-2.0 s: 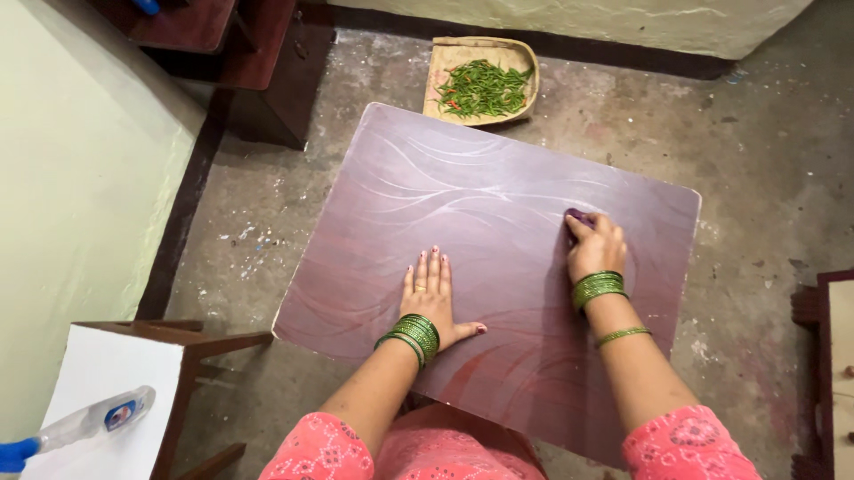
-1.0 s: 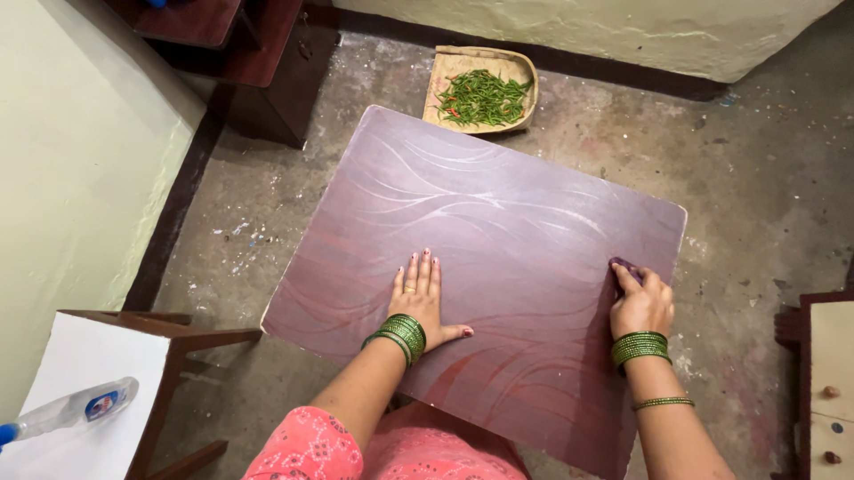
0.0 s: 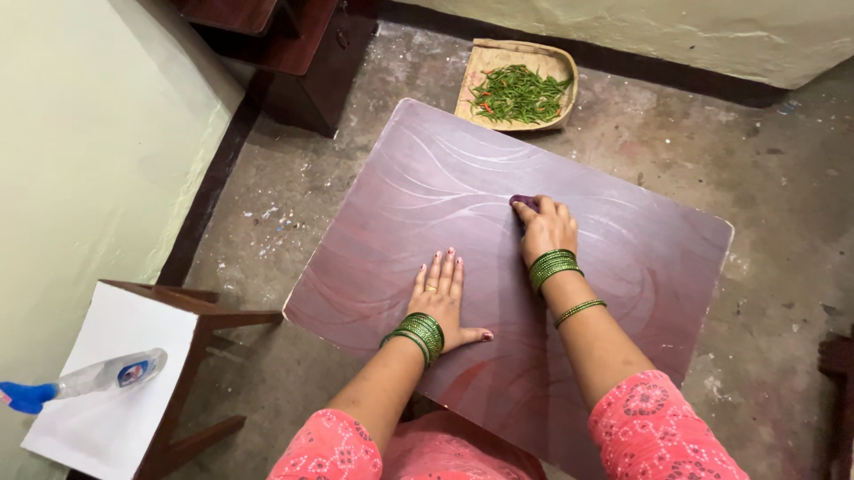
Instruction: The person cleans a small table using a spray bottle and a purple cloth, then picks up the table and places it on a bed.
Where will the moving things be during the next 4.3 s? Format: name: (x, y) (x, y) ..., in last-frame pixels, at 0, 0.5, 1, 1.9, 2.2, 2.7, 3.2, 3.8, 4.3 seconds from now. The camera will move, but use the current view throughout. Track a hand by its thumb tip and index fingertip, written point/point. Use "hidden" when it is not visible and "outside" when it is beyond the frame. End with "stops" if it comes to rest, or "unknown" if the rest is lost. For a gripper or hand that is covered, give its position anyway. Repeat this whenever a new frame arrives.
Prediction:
purple cloth: (526, 204) (639, 243) (653, 296) (461, 224) (473, 220) (474, 222) (487, 216) (435, 219) (504, 200)
left hand: (490, 338)/(455, 255) (488, 338)/(454, 258) (484, 340)/(452, 259) (423, 304)/(397, 225) stops
right hand: (533, 222)/(516, 204) (639, 263)/(627, 240) (656, 317)/(641, 292) (467, 239)/(451, 222) (480, 238)/(463, 218) (481, 244)/(463, 220) (493, 237)/(477, 214) (441, 237)/(425, 217) (509, 221)/(493, 196)

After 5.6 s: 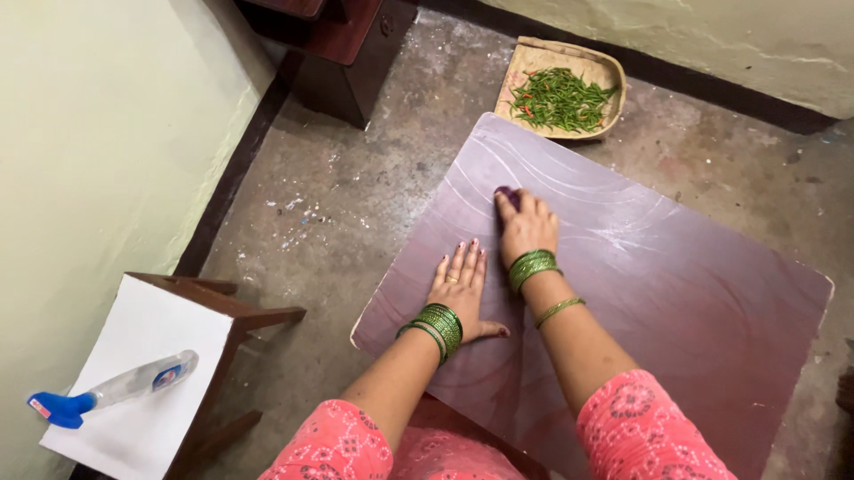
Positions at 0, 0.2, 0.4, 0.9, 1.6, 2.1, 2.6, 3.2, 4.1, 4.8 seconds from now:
purple cloth: (508, 199) (527, 179) (549, 176) (613, 190) (560, 189) (502, 141) (515, 156) (499, 121) (520, 161) (669, 208)
right hand: (513, 218)/(499, 194) (528, 198)/(515, 176) (553, 192)/(537, 172) (619, 211)/(601, 186) (559, 213)/(548, 188) (506, 156)/(491, 142) (519, 175)/(504, 157) (500, 144)/(488, 124) (522, 180)/(513, 159) (661, 228)/(660, 204)

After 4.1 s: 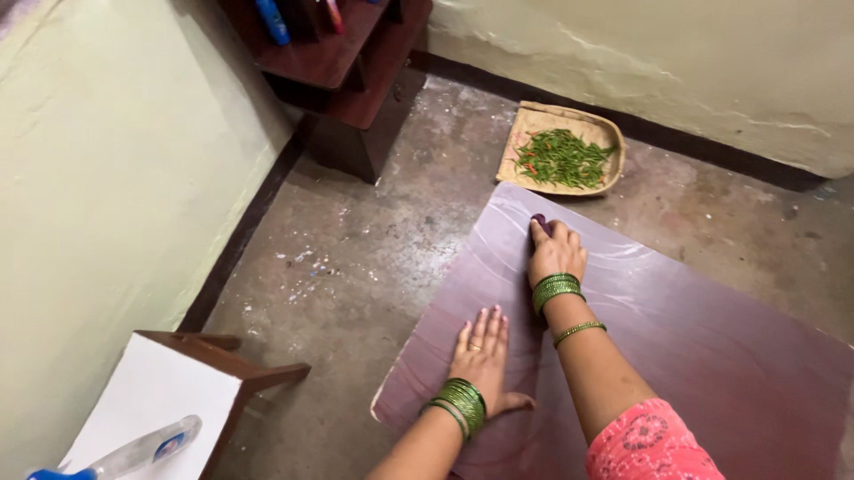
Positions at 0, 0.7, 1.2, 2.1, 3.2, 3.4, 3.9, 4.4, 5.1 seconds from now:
purple cloth: (540, 224) (689, 271) (709, 287) (832, 332) (803, 320) (833, 355) (758, 317) (568, 272) (678, 320)
right hand: (543, 243)/(533, 222) (682, 291)/(679, 266) (703, 292)/(704, 278) (821, 344)/(822, 326) (792, 336)/(793, 317) (818, 375)/(824, 350) (737, 326)/(744, 311) (559, 293)/(558, 271) (679, 358)/(668, 321)

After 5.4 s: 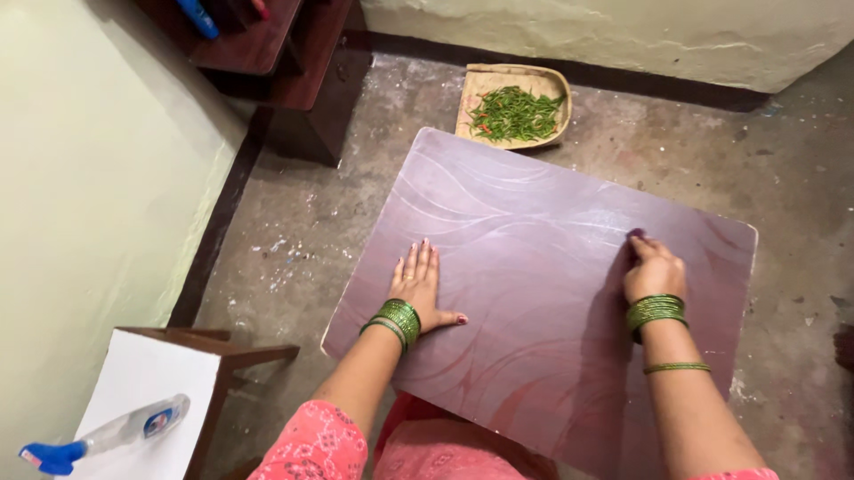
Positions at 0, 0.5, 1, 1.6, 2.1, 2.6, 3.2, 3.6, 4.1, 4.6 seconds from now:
purple cloth: (636, 237) (623, 235) (653, 186) (508, 156) (472, 147) (439, 139) (542, 169) (624, 190) (698, 212) (745, 235)
left hand: (465, 321)/(430, 245) (475, 253)/(436, 199) (477, 233)/(440, 182) (478, 234)/(440, 183) (474, 235)/(442, 185) (478, 238)/(441, 185) (478, 235)/(441, 185) stops
right hand: (640, 261)/(631, 236) (634, 249)/(631, 228) (666, 191)/(655, 184) (510, 156)/(510, 157) (428, 133)/(432, 134) (449, 137)/(439, 137) (555, 172)/(542, 168) (639, 194)/(624, 187) (713, 220)/(698, 207) (754, 225)/(749, 223)

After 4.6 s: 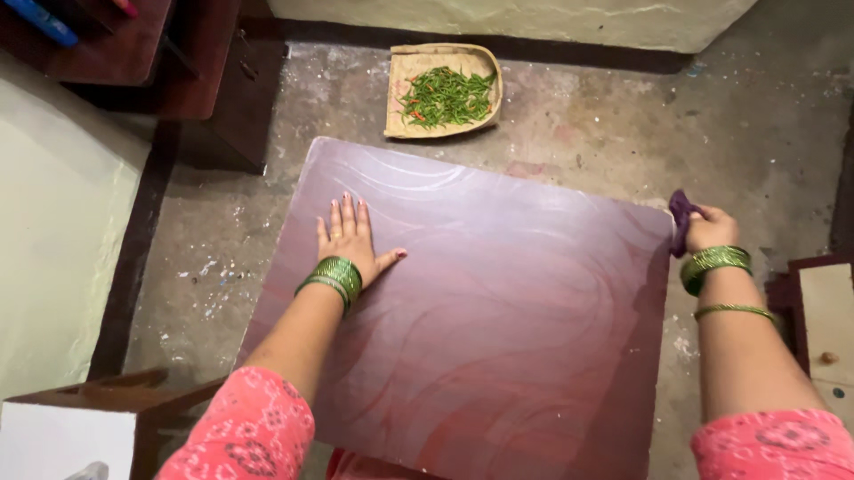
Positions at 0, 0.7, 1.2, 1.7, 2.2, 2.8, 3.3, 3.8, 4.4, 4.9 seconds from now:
purple cloth: (681, 220) (661, 243) (650, 346) (637, 460) outside outside (514, 462) (401, 447) (252, 415) (212, 418)
left hand: (404, 252)/(357, 200) (528, 381)/(507, 291) (530, 382)/(509, 293) (525, 388)/(506, 297) (440, 400)/(433, 318) (365, 453)/(349, 377) (336, 434)/(352, 371) (320, 428)/(352, 375) (243, 386)/(251, 349) (185, 411)/(223, 398)
right hand: (689, 210)/(684, 207) (661, 253)/(663, 244) (651, 359)/(655, 346) (640, 475)/(645, 458) outside outside (514, 457)/(531, 465) (397, 442)/(413, 451) (245, 414)/(259, 402) (227, 414)/(219, 395)

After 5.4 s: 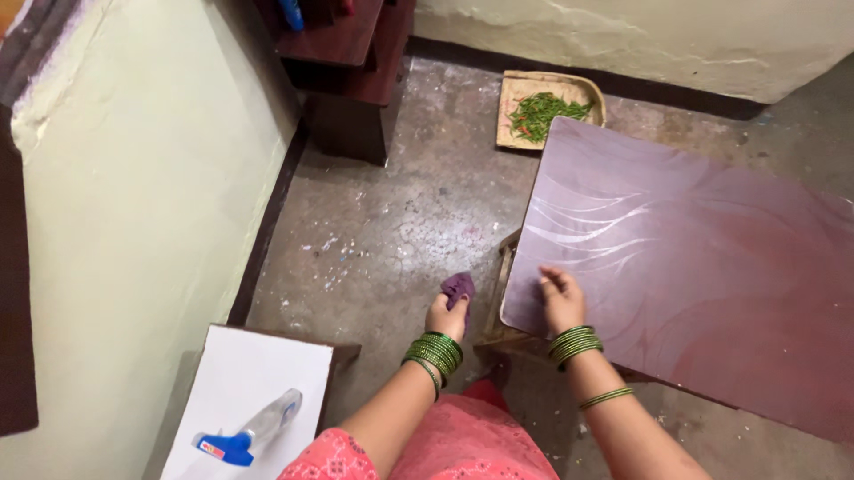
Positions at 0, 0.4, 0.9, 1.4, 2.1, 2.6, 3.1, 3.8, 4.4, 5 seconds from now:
purple cloth: (458, 288) (497, 287) (502, 261) (515, 202) (536, 131) (537, 128) (524, 188) (520, 264) (505, 335) (511, 362)
left hand: (467, 296)/(460, 297) (494, 293)/(493, 299) (501, 269)/(497, 271) (515, 212)/(511, 213) (539, 139)/(532, 140) (537, 133)/(532, 137) (523, 193)/(519, 197) (519, 270)/(515, 271) (501, 320)/(508, 325) (497, 348)/(515, 339)
right hand: (545, 278)/(542, 269) (569, 244)/(577, 226) (560, 239)/(565, 219) (555, 241)/(560, 220) (553, 248)/(557, 225) (553, 248)/(557, 226) (557, 243)/(561, 221) (571, 237)/(574, 217) (570, 238)/(571, 219) (529, 337)/(533, 319)

